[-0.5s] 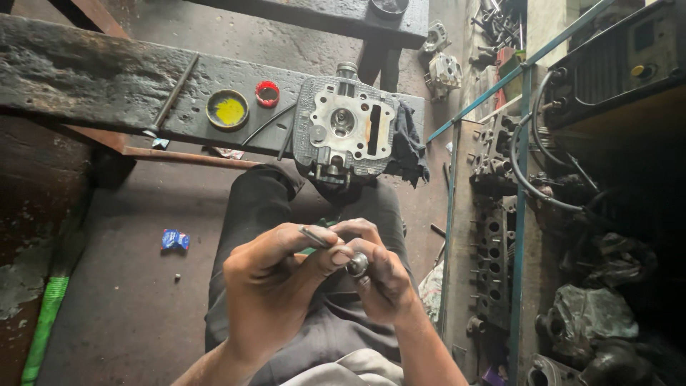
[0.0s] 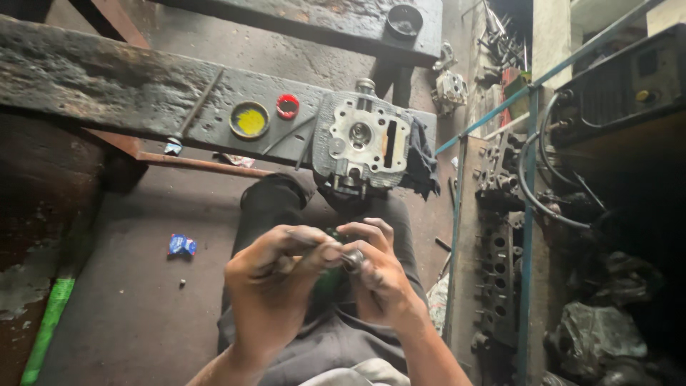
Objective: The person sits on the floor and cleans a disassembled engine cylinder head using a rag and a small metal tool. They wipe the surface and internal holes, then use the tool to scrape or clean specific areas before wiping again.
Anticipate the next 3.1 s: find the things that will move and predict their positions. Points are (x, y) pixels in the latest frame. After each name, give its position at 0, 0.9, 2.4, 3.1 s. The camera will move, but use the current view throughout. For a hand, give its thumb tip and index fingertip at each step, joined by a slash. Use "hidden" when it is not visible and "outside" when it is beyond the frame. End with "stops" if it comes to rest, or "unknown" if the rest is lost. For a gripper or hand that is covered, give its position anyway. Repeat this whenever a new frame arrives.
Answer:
metal engine valve: (326, 252) (203, 251) (327, 221) (345, 202)
left hand: (329, 248)/(324, 241) (209, 249)/(203, 245) (332, 226)/(327, 209) (344, 206)/(350, 195)
right hand: (357, 274)/(350, 265) (299, 95)/(312, 102) (408, 252)/(374, 233) (425, 220)/(386, 197)

